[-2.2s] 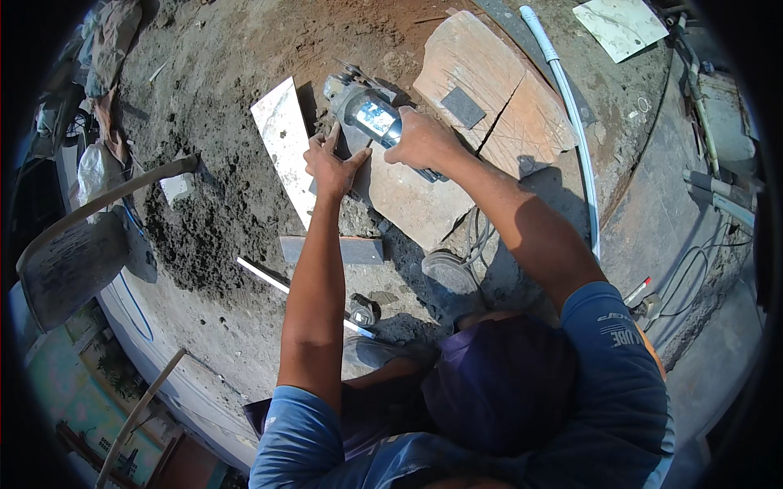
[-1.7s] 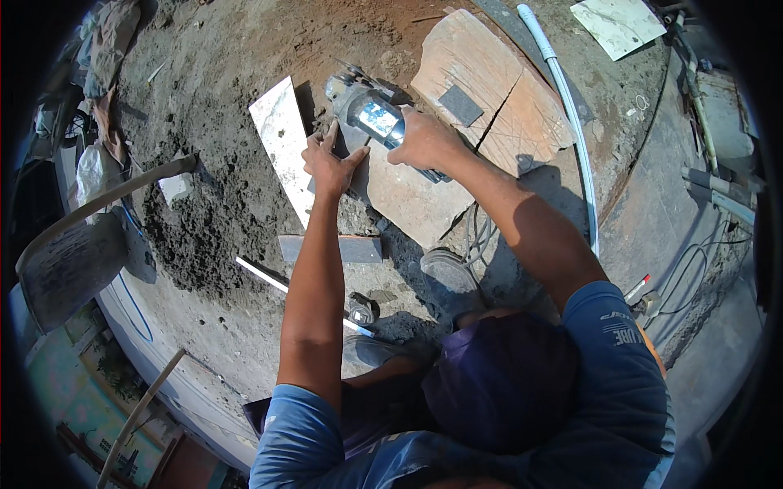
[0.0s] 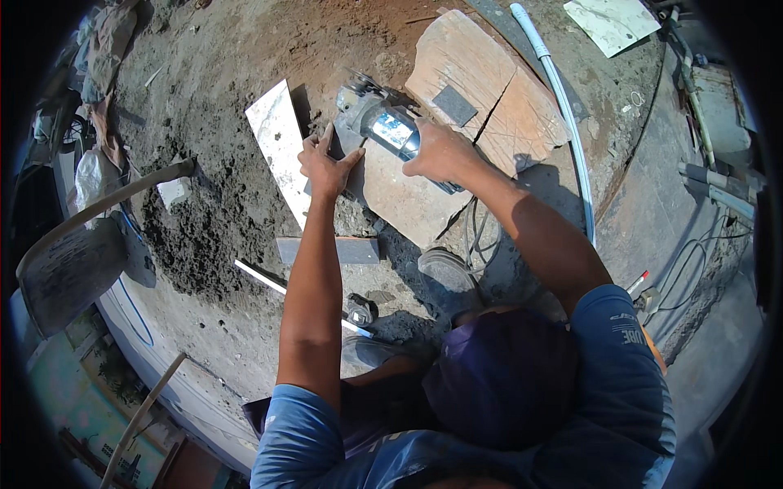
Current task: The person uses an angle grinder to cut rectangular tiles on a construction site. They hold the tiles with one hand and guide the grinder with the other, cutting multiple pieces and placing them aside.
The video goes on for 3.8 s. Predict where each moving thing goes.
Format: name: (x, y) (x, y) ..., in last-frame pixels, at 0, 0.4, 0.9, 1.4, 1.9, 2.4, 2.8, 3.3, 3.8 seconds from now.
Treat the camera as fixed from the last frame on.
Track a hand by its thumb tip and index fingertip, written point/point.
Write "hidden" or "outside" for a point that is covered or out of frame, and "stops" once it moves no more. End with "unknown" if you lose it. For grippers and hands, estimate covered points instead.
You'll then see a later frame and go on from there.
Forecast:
blue angle grinder: (390, 128) (395, 132) (396, 132) (393, 128) (460, 123) (478, 115) (474, 122) (480, 120) (490, 113)
dark gray rectangular tile: (346, 141) (345, 143) (344, 144) (343, 144) (352, 138) (348, 158) (363, 156) (358, 159) (344, 184)
left hand: (363, 154)/(331, 127) (364, 154)/(331, 126) (364, 154)/(331, 127) (364, 155)/(331, 127) (376, 162)/(333, 147) (381, 175)/(332, 166) (394, 167)/(352, 166) (380, 174)/(350, 146) (540, 238)/(469, 165)
right hand: (413, 168)/(425, 136) (419, 171)/(431, 138) (423, 169)/(432, 137) (421, 168)/(429, 131) (463, 174)/(475, 137) (475, 173)/(484, 136) (474, 177)/(477, 144) (473, 181)/(480, 144) (466, 180)/(478, 134)

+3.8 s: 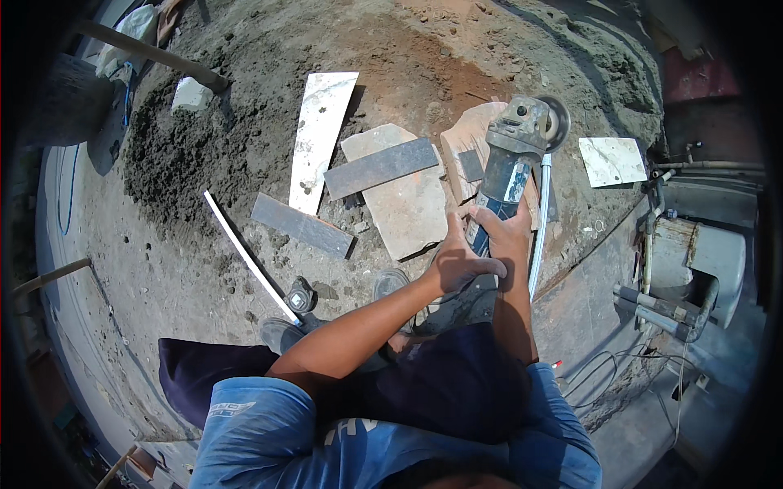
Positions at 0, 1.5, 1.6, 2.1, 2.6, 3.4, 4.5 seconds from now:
blue angle grinder: (508, 175) (555, 273) (557, 282) (513, 299) (497, 298) stops
dark gray rectangular tile: (380, 167) (385, 168) (391, 177) (420, 236) (424, 238) (425, 236) hidden
left hand: (505, 273)/(469, 207) (389, 189)/(373, 152) (391, 199)/(379, 162) (404, 256)/(401, 216) (400, 258)/(402, 217) (413, 255)/(417, 215) unknown
right hand: (474, 208)/(491, 185) (548, 281)/(547, 270) (549, 290)/(549, 276) (499, 299)/(533, 268) (484, 300)/(515, 267) stops

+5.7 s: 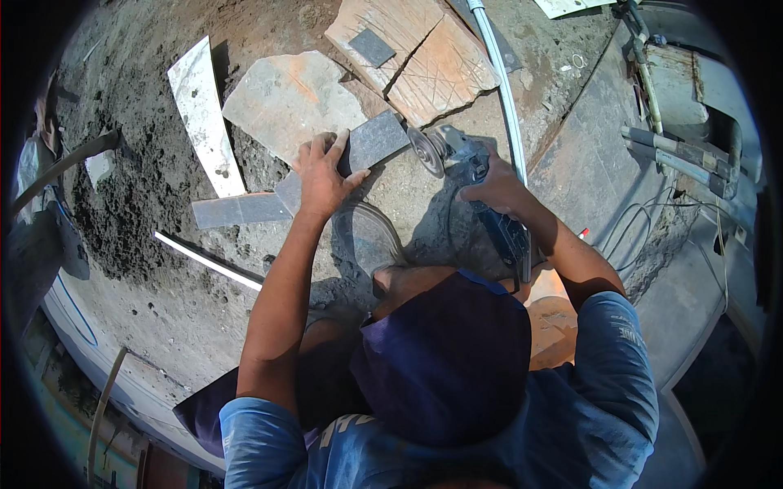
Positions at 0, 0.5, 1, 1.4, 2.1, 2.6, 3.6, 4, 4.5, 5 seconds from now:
blue angle grinder: (478, 180) (476, 177) (475, 174) (474, 172) (472, 168) (472, 165) (468, 156) (467, 154) (467, 151) (493, 176)
dark gray rectangular tile: (345, 156) (345, 156) (345, 157) (345, 157) (344, 158) (345, 158) (345, 157) (345, 156) (348, 155) (358, 131)
left hand: (362, 175)/(344, 131) (362, 175)/(344, 132) (363, 175)/(344, 133) (363, 175)/(345, 132) (363, 175)/(345, 132) (364, 176)/(345, 133) (364, 175)/(345, 132) (365, 175)/(346, 132) (364, 172)/(341, 132) (384, 140)/(344, 144)

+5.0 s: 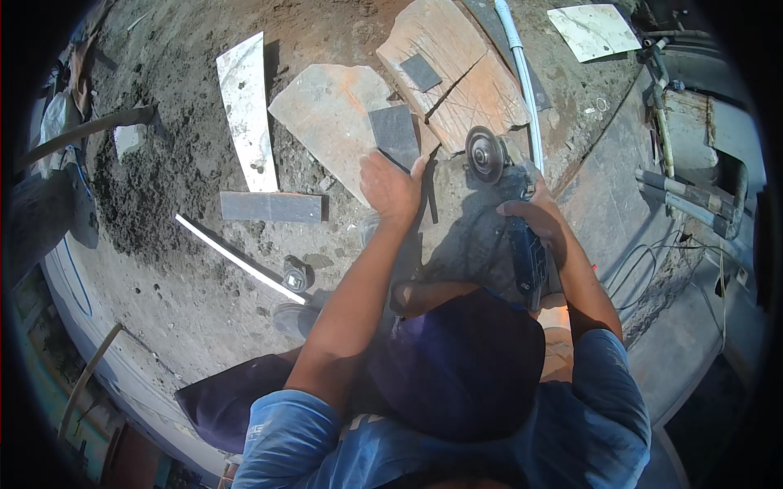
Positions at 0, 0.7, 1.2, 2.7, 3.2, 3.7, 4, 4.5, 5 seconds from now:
blue angle grinder: (516, 205) (516, 209) (516, 213) (507, 245) (503, 238) (509, 236) (516, 229) (528, 182) (507, 135)
left hand: (419, 161)/(381, 159) (375, 154)/(366, 157) (393, 155)/(383, 158) (417, 220)/(394, 143) (418, 221)/(395, 143) (420, 227)/(402, 154) (441, 223)/(429, 177) (535, 239)/(526, 204) (496, 198)/(457, 167)
right hand: (502, 208)/(520, 171) (503, 219)/(519, 174) (498, 226)/(513, 176) (497, 259)/(513, 210) (491, 254)/(505, 202) (497, 245)/(519, 198) (503, 237)/(523, 196) (570, 158)/(518, 160) (492, 141)/(500, 129)

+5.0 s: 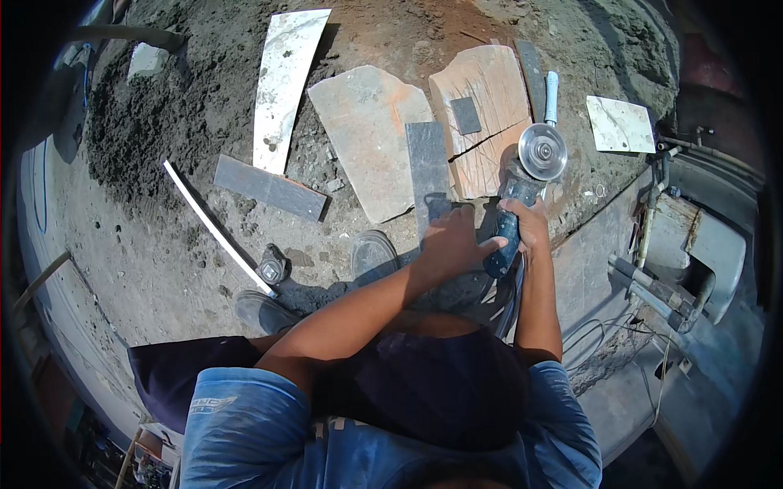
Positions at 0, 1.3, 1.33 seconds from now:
blue angle grinder: (519, 198) (512, 163) (512, 163)
dark gray rectangular tile: (431, 180) (385, 117) (384, 117)
left hand: (492, 251)/(465, 212) (363, 174)/(357, 119) (361, 174)/(356, 119)
right hand: (505, 200)/(513, 190) (493, 170)/(516, 168) (493, 170)/(516, 168)

